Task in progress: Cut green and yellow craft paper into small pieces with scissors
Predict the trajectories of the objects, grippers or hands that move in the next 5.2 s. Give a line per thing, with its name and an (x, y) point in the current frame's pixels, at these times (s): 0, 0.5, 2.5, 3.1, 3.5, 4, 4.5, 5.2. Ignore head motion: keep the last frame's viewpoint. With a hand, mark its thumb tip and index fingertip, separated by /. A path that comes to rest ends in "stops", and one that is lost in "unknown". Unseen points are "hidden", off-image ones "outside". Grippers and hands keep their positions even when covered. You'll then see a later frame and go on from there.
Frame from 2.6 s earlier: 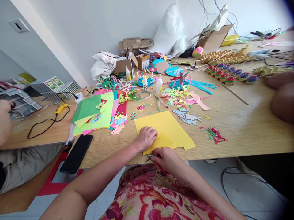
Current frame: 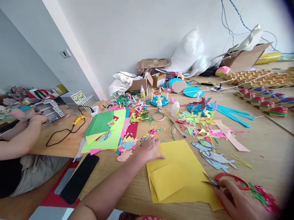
large yellow paper sheet: (179, 171) (179, 171) (100, 108) (101, 114) (101, 117) (99, 117) (103, 116) (103, 116)
small yellow paper rectangle: (168, 180) (168, 180) (173, 171) (171, 170) (169, 170) (169, 172) (168, 175) (168, 176)
red-handled scissors: (224, 185) (223, 178) stops
left hand: (164, 159)/(160, 145) (154, 153)/(155, 147) (76, 102)/(77, 101) (102, 117)/(100, 114) (110, 122)/(110, 119) (108, 121)/(108, 121) (111, 129)/(112, 127) (108, 129)/(108, 128)
right hand: (216, 188)/(217, 191) (191, 181)/(183, 171) (176, 164)/(177, 169) (173, 165)/(175, 170) (173, 165)/(174, 170) (171, 167)/(173, 172) (170, 170)/(171, 175) (169, 172)/(171, 177)

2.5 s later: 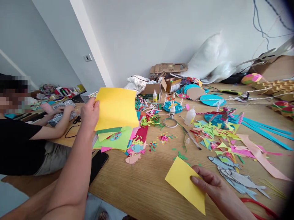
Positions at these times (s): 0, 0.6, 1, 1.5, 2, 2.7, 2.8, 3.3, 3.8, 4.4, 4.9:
large yellow paper sheet: (116, 109) (115, 115) (114, 117) (113, 117) (117, 117) stops
small yellow paper rectangle: (186, 184) (183, 183) (181, 182) (181, 184) (179, 188) (179, 188) (178, 188) (177, 188) (175, 186) (176, 190) (180, 176)
green decorated paper fish: (124, 123) (124, 123) (124, 123) (124, 123) hidden hidden hidden hidden (125, 123) (120, 137) (121, 139)
left hand: (96, 102)/(96, 100) (114, 117)/(113, 114) (121, 122)/(121, 120) (120, 122)/(119, 121) (122, 129)/(122, 128) (119, 129)/(119, 128) (118, 130)/(117, 131) (119, 129)/(118, 126) (126, 124)/(125, 121) (124, 138)/(128, 134) (132, 147)/(135, 140)
right hand: (190, 177)/(191, 183) (186, 178)/(188, 184) (186, 177)/(186, 184) (184, 180)/(185, 185) (182, 182)/(182, 188) (181, 184)/(181, 191) (181, 185)/(181, 191) (179, 184)/(181, 192) (179, 184)/(179, 190) (178, 186)/(179, 193) (185, 172)/(184, 176)

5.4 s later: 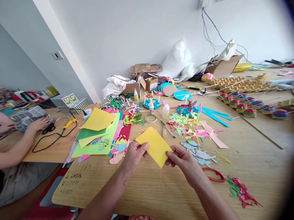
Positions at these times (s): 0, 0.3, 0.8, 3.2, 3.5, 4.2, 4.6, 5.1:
small yellow paper rectangle: (154, 146) (155, 143) (169, 153) (136, 140) (142, 139) (152, 141) (148, 141) (148, 140)
red-handled scissors: (210, 176) (210, 176) (210, 176) hidden (193, 188) (175, 151) (171, 150) (171, 149)
left hand: (150, 143)/(150, 148) (149, 142)/(149, 146) (132, 140)/(137, 142) (140, 144)/(141, 139) (146, 144)/(147, 140) (144, 142)/(146, 147) (153, 150)/(155, 148) (153, 150)/(153, 145)
right hand: (165, 151)/(166, 155) (158, 157)/(156, 156) (175, 157)/(167, 152) unknown

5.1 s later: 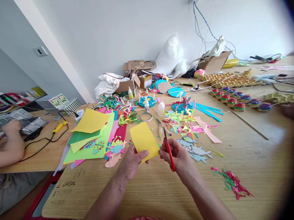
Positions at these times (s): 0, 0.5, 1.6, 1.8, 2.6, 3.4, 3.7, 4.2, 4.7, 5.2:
small yellow paper rectangle: (145, 141) (136, 136) (141, 137) (141, 137) (142, 139) (144, 144) (145, 145) (146, 147) (146, 148) (145, 149)
red-handled scissors: (169, 150) (174, 166) (170, 174) (169, 174) (170, 174) (169, 173) stops
left hand: (150, 152)/(150, 146) (145, 146)/(143, 139) (151, 150)/(150, 142) (152, 150)/(150, 142) (151, 150)/(149, 142) (154, 156)/(154, 150) (154, 158)/(155, 150) (155, 159)/(155, 152) (156, 161)/(156, 155) (149, 153)/(150, 145)
right hand: (157, 151)/(164, 148) (169, 160)/(171, 158) (161, 166)/(164, 174) (160, 165)/(164, 174) (162, 168)/(166, 177) (160, 166)/(164, 174) (160, 166)/(165, 175) (159, 167)/(164, 174) (159, 168)/(163, 176) (159, 168)/(164, 177)

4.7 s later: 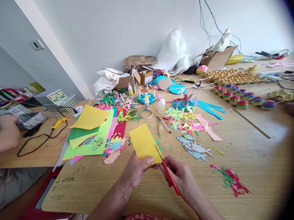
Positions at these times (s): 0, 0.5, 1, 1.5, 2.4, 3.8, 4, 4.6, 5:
small yellow paper rectangle: (145, 145) (144, 146) (147, 151) (148, 152) (150, 156) (151, 159) (153, 161) (153, 163) (153, 165)
red-handled scissors: (168, 171) (166, 172) (168, 173) (169, 175) (170, 176) (170, 180) (171, 183) (173, 184) (170, 179)
left hand: (155, 159)/(156, 152) (148, 150)/(149, 142) (151, 154)/(151, 145) (153, 155)/(152, 148) (155, 159)/(155, 151) (150, 154)/(152, 151) (152, 156)/(154, 153) (153, 158)/(156, 153) (151, 155)/(154, 154)

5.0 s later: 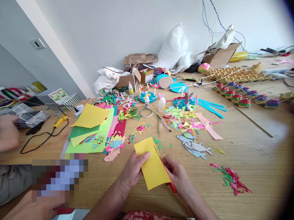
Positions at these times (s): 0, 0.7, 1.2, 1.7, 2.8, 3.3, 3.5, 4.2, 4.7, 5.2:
small yellow paper rectangle: (152, 163) (155, 168) (157, 172) (159, 175) (142, 165) (147, 173) (150, 179) stops
red-handled scissors: (169, 177) (169, 175) (170, 175) (170, 176) (186, 183) (180, 181) stops
thin yellow paper strip: hidden hidden hidden (161, 154) (167, 161) (163, 159) (162, 158) (158, 159) (161, 160) (161, 158)
left hand: (150, 153)/(154, 152) (154, 157)/(157, 156) (156, 161)/(160, 159) (158, 163)/(162, 161) (142, 158)/(144, 155) (143, 166)/(145, 150) (144, 162)/(149, 148) (161, 161)/(160, 144) (163, 165)/(166, 161) (150, 156)/(155, 156)
right hand: (158, 163)/(161, 172) (158, 163)/(161, 171) (158, 164)/(162, 172) (159, 165)/(162, 173) (188, 179)/(186, 183) (176, 164)/(176, 168) (176, 162)/(175, 168) (166, 163)/(168, 166) (170, 162)/(170, 161) (170, 161)/(170, 162)

